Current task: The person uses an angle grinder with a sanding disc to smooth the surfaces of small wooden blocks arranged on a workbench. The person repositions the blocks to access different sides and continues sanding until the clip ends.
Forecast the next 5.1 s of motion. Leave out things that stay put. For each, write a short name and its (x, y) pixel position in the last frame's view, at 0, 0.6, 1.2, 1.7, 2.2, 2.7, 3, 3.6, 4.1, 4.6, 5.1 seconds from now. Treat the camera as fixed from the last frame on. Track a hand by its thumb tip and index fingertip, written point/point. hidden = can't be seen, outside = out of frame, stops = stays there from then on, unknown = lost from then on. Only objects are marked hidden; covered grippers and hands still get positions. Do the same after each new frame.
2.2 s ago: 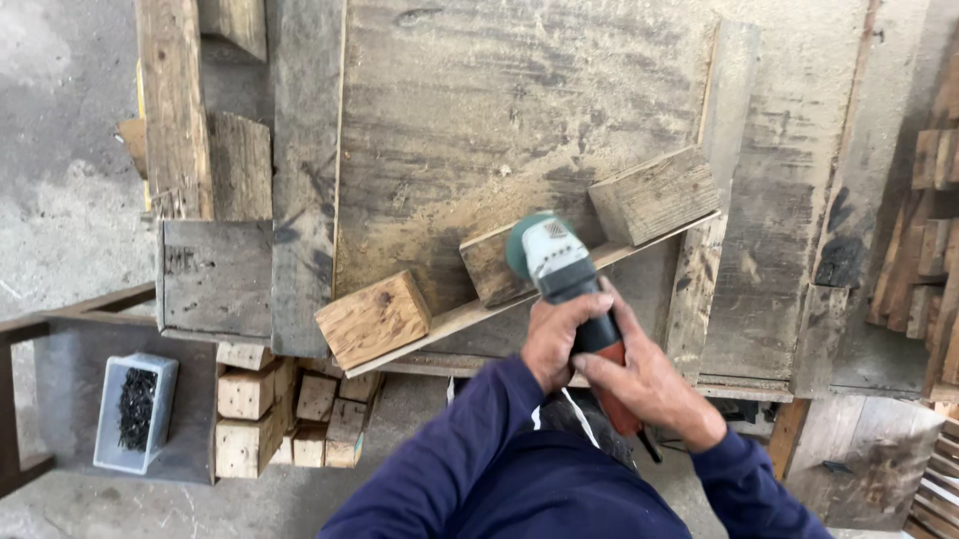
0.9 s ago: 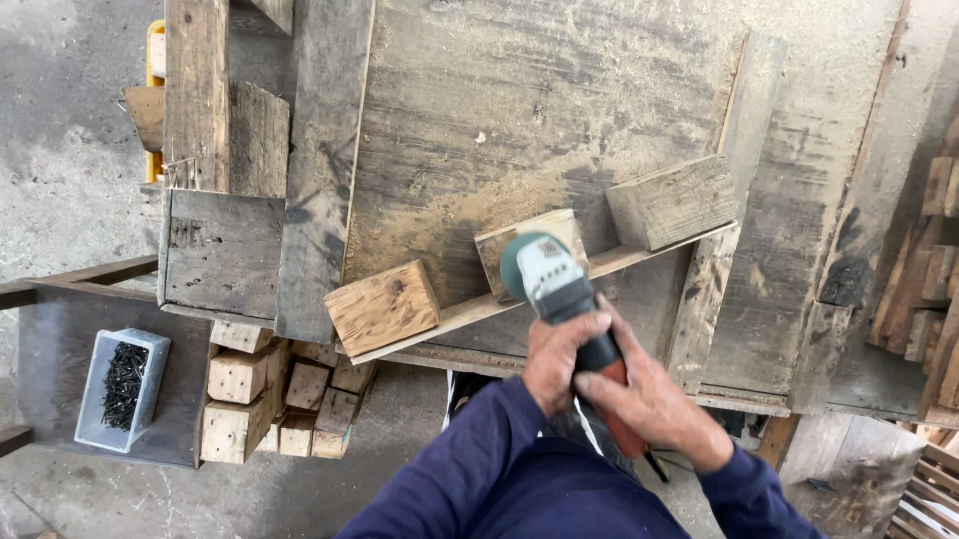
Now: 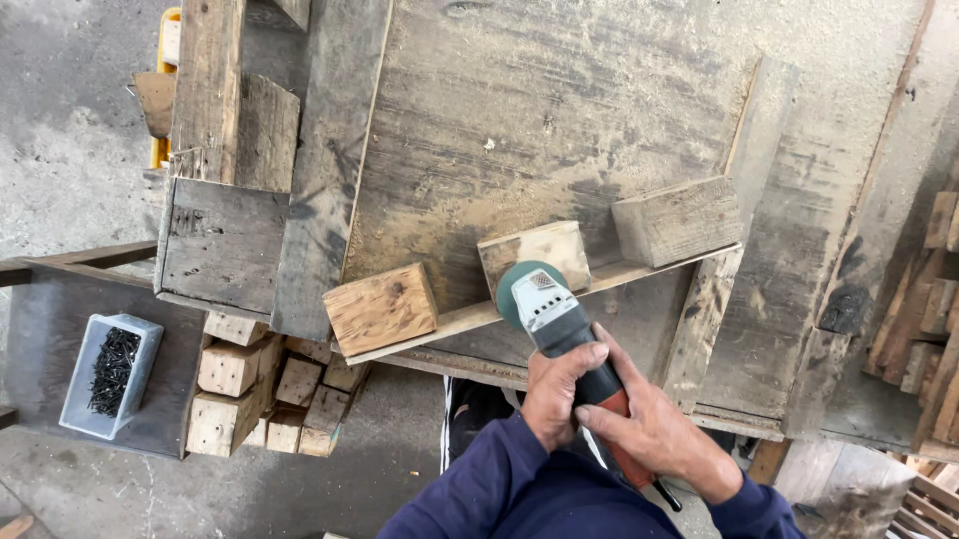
angle grinder with green sanding disc: (571, 347) (558, 334) (559, 326) (543, 337) (566, 369) (575, 386) (583, 385) (618, 375) (631, 363) (644, 354) (584, 362)
left hand: (598, 348)/(596, 333) (583, 342)/(584, 331) (583, 330)/(582, 321) (566, 341)/(567, 330) (590, 370)/(587, 357) (598, 396)/(594, 377) (608, 397)/(605, 379) (648, 387)/(640, 369) (660, 376)/(653, 360) (678, 371)/(668, 356) (607, 371)/(607, 358)
right hand: (580, 412)/(597, 322) (569, 402)/(592, 315) (567, 391)/(586, 305) (561, 402)/(568, 310) (576, 436)/(589, 345) (587, 455)/(593, 355) (601, 455)/(608, 358) (625, 442)/(640, 350) (637, 432)/(655, 345) (644, 421)/(676, 334) (596, 436)/(611, 338)

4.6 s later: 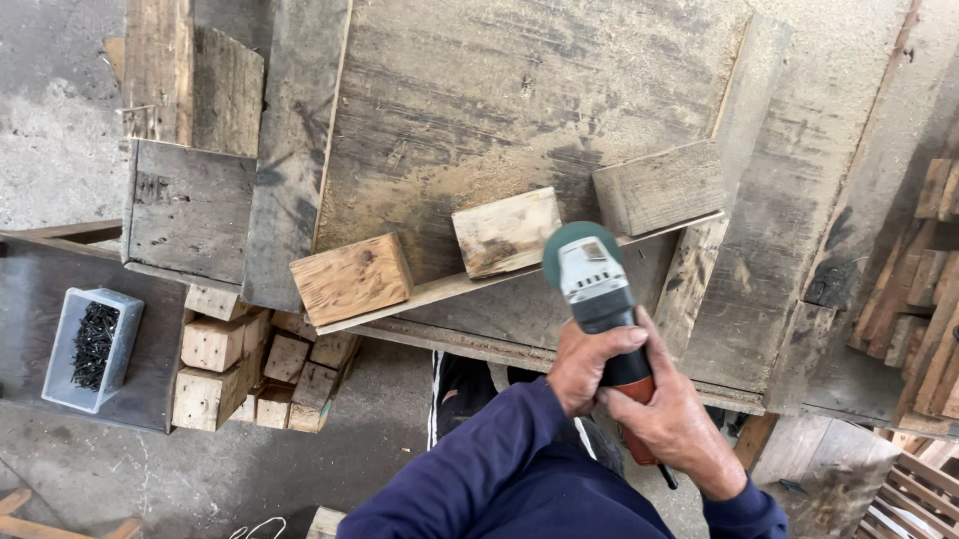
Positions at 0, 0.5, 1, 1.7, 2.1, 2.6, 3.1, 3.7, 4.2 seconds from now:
angle grinder with green sanding disc: (608, 322) (546, 329) (572, 328) (634, 317) (602, 320) (598, 304) (597, 282) (594, 323) (550, 316)
left hand: (639, 338)/(633, 323) (567, 337)/(571, 326) (600, 338)/(599, 325) (661, 323)/(661, 312) (632, 326)/(630, 315) (627, 310)/(623, 297) (623, 286)/(622, 284) (623, 327)/(621, 316) (573, 319)/(572, 309)
right hand: (605, 389)/(644, 303) (554, 402)/(575, 305) (575, 396)/(604, 308) (630, 384)/(670, 309) (601, 384)/(633, 305) (603, 366)/(630, 290) (603, 346)/(630, 278) (595, 384)/(623, 303) (560, 383)/(583, 300)

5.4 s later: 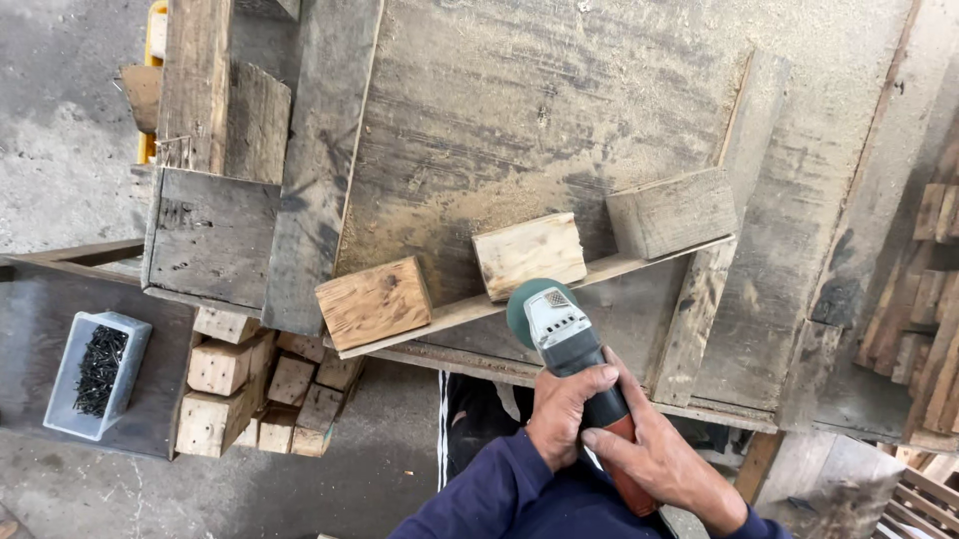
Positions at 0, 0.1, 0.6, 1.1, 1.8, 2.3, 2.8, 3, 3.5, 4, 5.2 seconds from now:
angle grinder with green sanding disc: (578, 365) (578, 342) (602, 317) (578, 330) (569, 326) (528, 357) (587, 344) (567, 367) (601, 368) (573, 381) (678, 354)
left hand: (608, 369)/(607, 355) (605, 349)/(606, 346) (626, 321)/(626, 307) (600, 334)/(602, 325) (597, 333)/(592, 325) (559, 361)/(554, 348) (618, 356)/(612, 347) (596, 379)/(591, 364) (629, 379)/(624, 365) (600, 389)/(594, 371) (707, 366)/(697, 351)
right hand: (589, 430)/(607, 348) (585, 410)/(610, 329) (605, 384)/(628, 294) (585, 399)/(606, 305) (573, 393)/(593, 318) (547, 434)/(554, 342) (591, 411)/(614, 337) (577, 439)/(594, 351) (601, 435)/(627, 348) (592, 451)/(598, 357) (676, 418)/(702, 348)

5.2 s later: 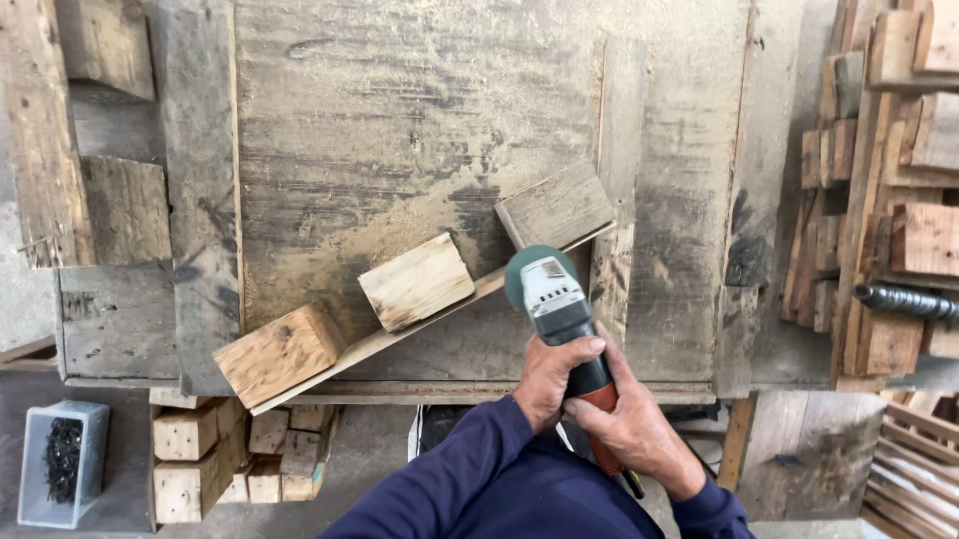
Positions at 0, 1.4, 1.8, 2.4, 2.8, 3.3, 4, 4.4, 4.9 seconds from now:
angle grinder with green sanding disc: (569, 335) (586, 266) (587, 240) (607, 280) (605, 292) (602, 287) (610, 319) (644, 289) (674, 271)
left hand: (595, 344)/(592, 328) (611, 262)/(607, 253) (613, 240)/(612, 235) (633, 277)/(627, 266) (630, 290)/(624, 282) (624, 285)/(622, 276) (635, 317)/(630, 305) (672, 291)/(661, 280) (705, 276)/(695, 266)
right hand: (569, 402)/(596, 323) (607, 323)/(611, 242) (608, 301)/(618, 224) (624, 334)/(628, 254) (619, 348)/(627, 264) (620, 346)/(628, 271) (633, 375)/(631, 289) (662, 348)/(659, 264) (684, 326)/(695, 250)

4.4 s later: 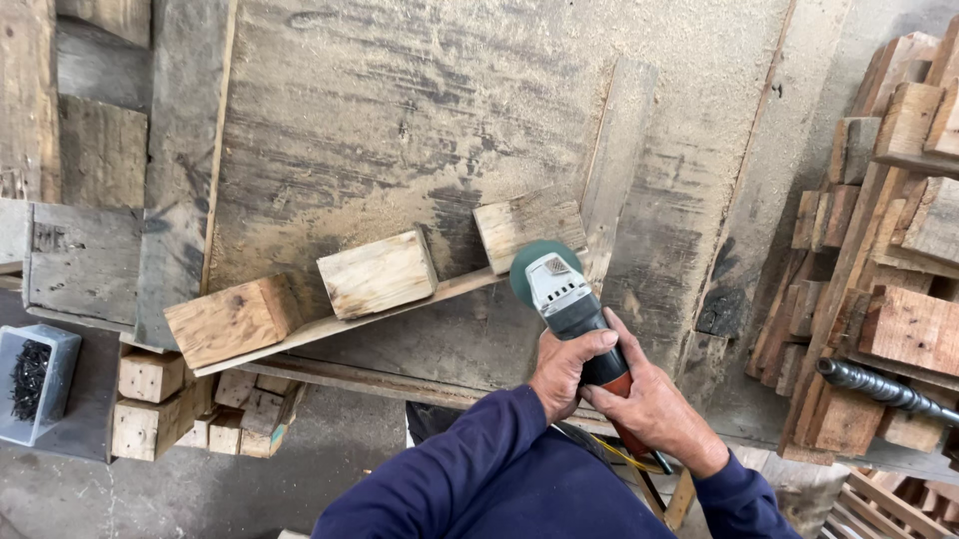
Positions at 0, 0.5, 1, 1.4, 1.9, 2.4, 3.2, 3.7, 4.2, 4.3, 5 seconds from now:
angle grinder with green sanding disc: (583, 328) (619, 314) (649, 318) (549, 342) (579, 331) (622, 319) (550, 304) (597, 292) (640, 282) (637, 284) (627, 290)
left hand: (607, 336)/(604, 321) (646, 326)/(644, 313) (677, 327)/(674, 313) (577, 359)/(573, 341) (607, 343)/(601, 325) (649, 329)/(644, 313) (575, 314)/(579, 308) (623, 299)/(621, 287) (666, 295)/(665, 286) (666, 296)/(664, 287) (655, 295)/(652, 286)
right hand: (586, 392)/(607, 304) (616, 374)/(648, 296) (634, 372)/(684, 308) (557, 418)/(581, 331) (586, 399)/(605, 313) (620, 377)/(650, 301) (558, 377)/(581, 298) (592, 354)/(630, 271) (631, 346)/(679, 278) (625, 349)/(676, 279) (614, 346)/(662, 275)

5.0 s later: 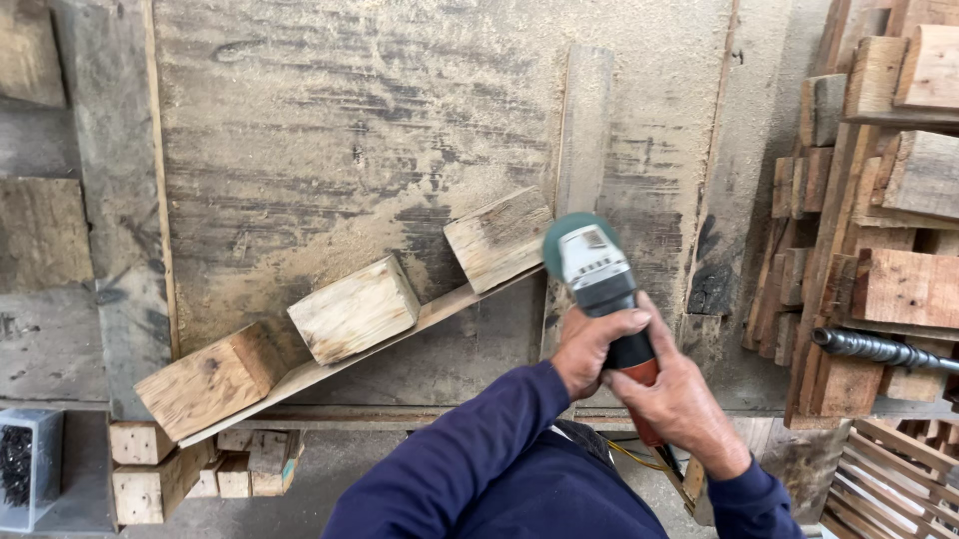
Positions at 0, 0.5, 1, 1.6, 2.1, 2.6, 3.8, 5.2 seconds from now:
angle grinder with green sanding disc: (611, 308) (536, 309) (570, 297) (615, 292) (526, 290) (564, 280) (535, 269) (584, 249)
left hand: (641, 316)/(637, 301) (561, 318)/(568, 305) (596, 305)/(596, 291) (642, 301)/(640, 288) (556, 298)/(562, 287) (591, 289)/(589, 278) (564, 276)/(569, 268) (613, 249)/(609, 242)
right hand: (606, 370)/(646, 286) (548, 383)/(565, 297) (574, 368)/(599, 273) (615, 358)/(651, 273) (544, 366)/(561, 277) (571, 350)/(595, 265) (549, 345)/(571, 261) (589, 313)/(615, 231)

